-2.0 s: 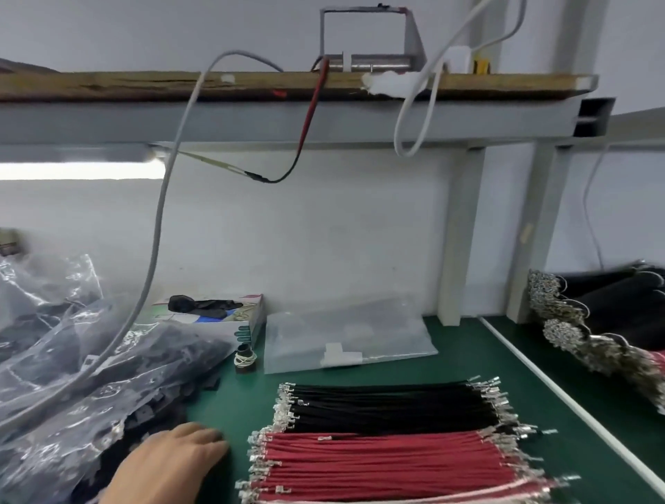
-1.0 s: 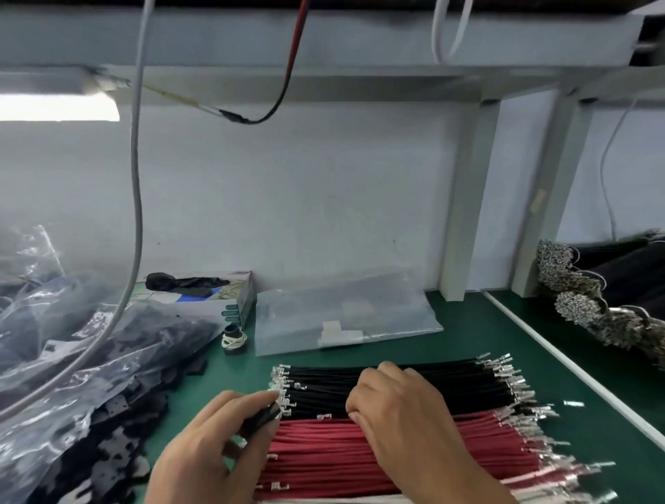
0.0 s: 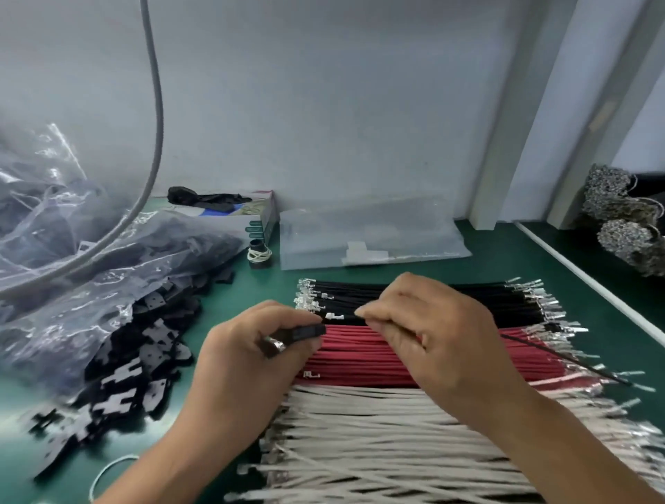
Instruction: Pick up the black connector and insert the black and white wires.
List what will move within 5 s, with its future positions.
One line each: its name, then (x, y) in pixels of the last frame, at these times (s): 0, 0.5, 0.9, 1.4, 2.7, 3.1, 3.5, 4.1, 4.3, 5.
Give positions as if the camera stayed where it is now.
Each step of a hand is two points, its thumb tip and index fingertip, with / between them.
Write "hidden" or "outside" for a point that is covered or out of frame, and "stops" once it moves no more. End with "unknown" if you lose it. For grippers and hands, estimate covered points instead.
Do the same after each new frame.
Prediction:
black plastic connector: (301, 333) (306, 340) (307, 348) (310, 338) (270, 301) (255, 291) (293, 312) (289, 310) (295, 320) (311, 327)
black wire: (504, 337) (494, 346) (490, 338) (477, 350) (374, 284) (387, 280) (419, 277) hidden hidden hidden
red wire: hidden hidden hidden hidden hidden (351, 327) (399, 335) (350, 322) stops
left hand: (317, 347)/(325, 328) (324, 350)/(326, 328) (324, 357)/(332, 339) (322, 352)/(324, 331) (282, 313)/(282, 285) (258, 299)/(264, 280) (284, 321)/(299, 308) (300, 321)/(297, 306) (292, 326)/(307, 310) (305, 324)/(322, 320)
right hand: (370, 317)/(360, 313) (362, 326)/(351, 328) (373, 340)/(354, 334) (352, 328)/(347, 330) (351, 338)/(347, 339) (356, 326)/(350, 328) (354, 324)/(349, 328) (365, 318)/(350, 323) (363, 319)/(361, 332) (362, 318)/(352, 318)

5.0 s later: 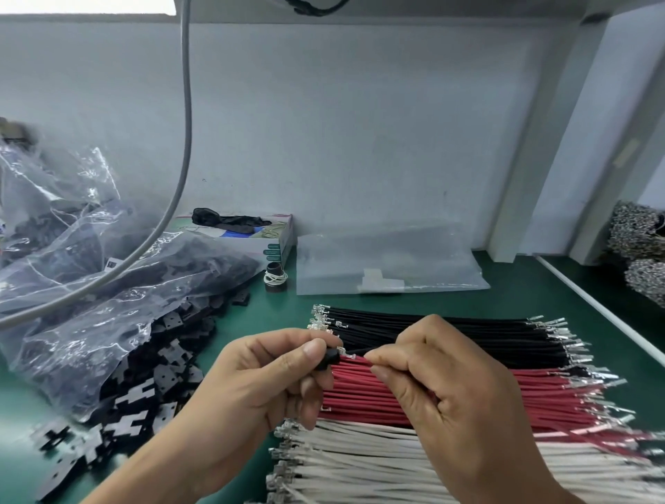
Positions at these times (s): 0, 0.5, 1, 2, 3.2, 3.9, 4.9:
black plastic connector: (327, 357) (323, 360) (331, 368) (305, 388) (298, 369) (301, 393) (316, 188)
black wire: hidden hidden hidden (471, 402) hidden hidden (548, 223)
red wire: (366, 361) (356, 370) (366, 374) (471, 410) hidden hidden (616, 195)
white wire: hidden hidden hidden hidden (436, 425) (419, 434) (634, 203)
left hand: (322, 355)/(338, 350) (319, 350)/(337, 354) (341, 386)/(351, 364) (323, 397)/(321, 377) (308, 387)/(314, 359) (322, 409)/(328, 390) (223, 361)/(230, 319)
right hand: (381, 353)/(369, 351) (374, 359)/(369, 356) (374, 356)/(375, 367) (338, 446)/(346, 422) (385, 371)/(387, 379) (357, 397)/(356, 402) (539, 245)/(514, 246)

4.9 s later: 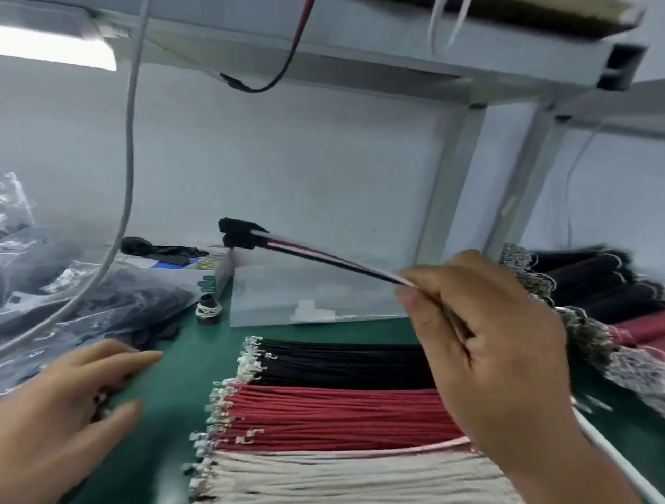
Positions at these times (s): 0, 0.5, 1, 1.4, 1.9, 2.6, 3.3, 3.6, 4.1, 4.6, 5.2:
black plastic connector: (241, 234) (498, 381) stops
black wire: (393, 280) (604, 427) (580, 419) (580, 419) hidden hidden hidden hidden hidden hidden hidden
red wire: (391, 275) (607, 423) (511, 405) stops
white wire: (403, 280) (606, 424) (511, 408) stops
black plastic connector: hidden hidden hidden hidden (152, 413) (224, 407) (225, 421) (230, 425) (231, 429) (222, 398) (209, 394)
black wire: hidden hidden hidden (302, 339) (384, 313) (417, 408) (409, 414) (401, 417) (393, 417) (278, 383) (356, 374)
right hand: (408, 289)/(396, 288) (637, 451)/(609, 430) (332, 335)/(325, 328) (309, 335)/(308, 338) (361, 315)/(348, 304) (304, 385)/(294, 387) (296, 411)/(291, 415) (279, 416)/(279, 422) (277, 407)/(283, 419) (297, 389)/(298, 390) (287, 425)/(296, 429)

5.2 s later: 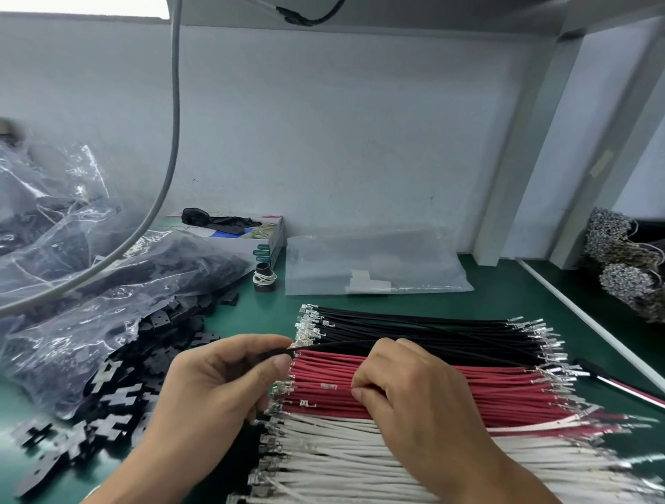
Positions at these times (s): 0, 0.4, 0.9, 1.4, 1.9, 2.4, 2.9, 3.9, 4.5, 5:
black plastic connector: (272, 356) (299, 364) (296, 383) (299, 373) (301, 372) (291, 367) (287, 361) (297, 391) (292, 367) (431, 209)
black wire: (426, 345) (453, 357) hidden hidden hidden (434, 389) (449, 386) hidden hidden (586, 249)
red wire: hidden (339, 363) (329, 381) (335, 379) (342, 373) (435, 384) (449, 381) hidden hidden (581, 229)
white wire: hidden hidden hidden hidden hidden hidden (335, 419) (393, 407) (395, 394) (581, 218)
left hand: (286, 370)/(291, 346) (299, 378)/(301, 358) (293, 383)/(305, 377) (309, 394)/(311, 372) (310, 387)/(314, 371) (298, 382)/(306, 366) (294, 377)/(301, 362) (313, 409)/(315, 386) (300, 387)/(307, 367) (228, 342)/(237, 328)
right hand: (349, 393)/(359, 398) (352, 357)/(341, 360) (362, 364)/(343, 375) (346, 367)/(351, 373) (355, 361)/(364, 371) (319, 439)/(322, 419) (336, 423)/(335, 414) (335, 396)/(343, 402) (337, 361)/(346, 374) (617, 205)/(597, 222)

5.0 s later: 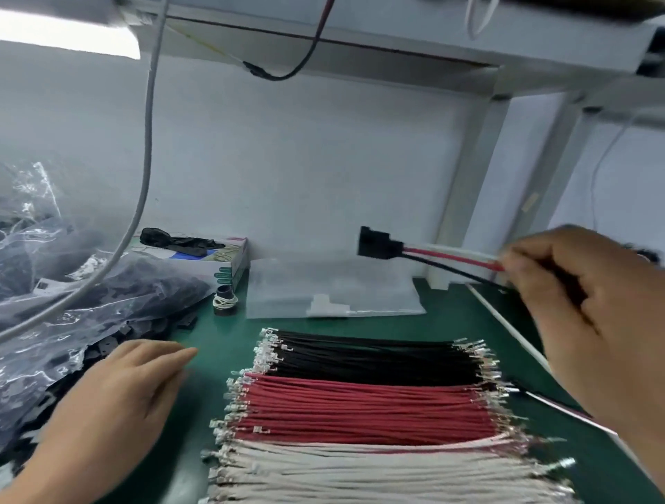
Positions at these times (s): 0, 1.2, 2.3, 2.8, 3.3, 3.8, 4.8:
black plastic connector: (378, 244) (509, 373) stops
black wire: (499, 285) (522, 391) stops
red wire: (497, 267) (518, 388) stops
white wire: (497, 258) (518, 383) stops
black plastic connector: hidden hidden (228, 381) (248, 403) (245, 406) (250, 412) (254, 417)
black wire: hidden hidden (318, 356) (434, 396) (434, 400) (427, 409) (408, 412)
left hand: (184, 368)/(194, 354) (196, 399)/(206, 393) (236, 399)/(243, 374) (257, 427)/(261, 396) (258, 427)/(262, 396) (270, 426)/(262, 402) (268, 434)/(271, 411)
right hand: (516, 252)/(505, 263) (316, 334)/(314, 323) (338, 366)/(326, 357) (321, 387)/(316, 388) (315, 393)/(311, 395) (309, 393)/(306, 404) (290, 399)/(294, 410)

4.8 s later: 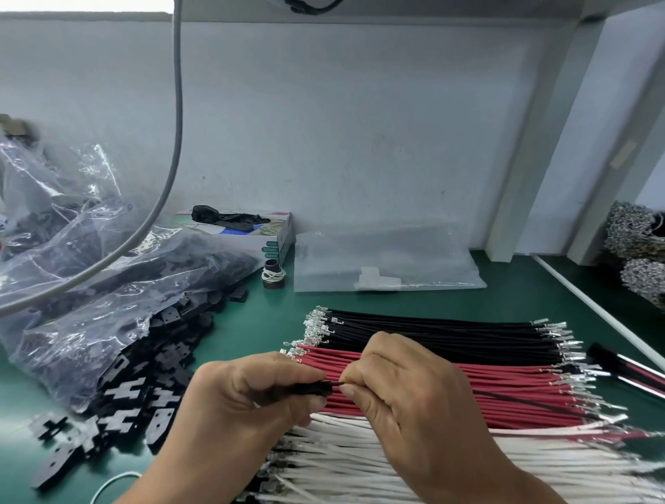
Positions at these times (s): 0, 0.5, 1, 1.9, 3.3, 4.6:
black plastic connector: (309, 389) (278, 341) (276, 346) (289, 359) (298, 376) (290, 373)
black wire: (480, 393) (425, 333) (405, 339) (367, 350) (488, 386) hidden
red wire: hidden hidden (347, 354) (343, 362) (336, 381) (340, 374)
left hand: (324, 407)/(326, 383) (286, 360)/(281, 330) (267, 350)/(280, 326) (286, 357)/(298, 357) (313, 394)/(318, 369) (306, 394)/(310, 364)
right hand: (345, 372)/(350, 384) (350, 387)/(349, 375) (364, 350)/(347, 346) (353, 361)/(348, 365) (348, 362)/(353, 381) (349, 384)/(351, 388)

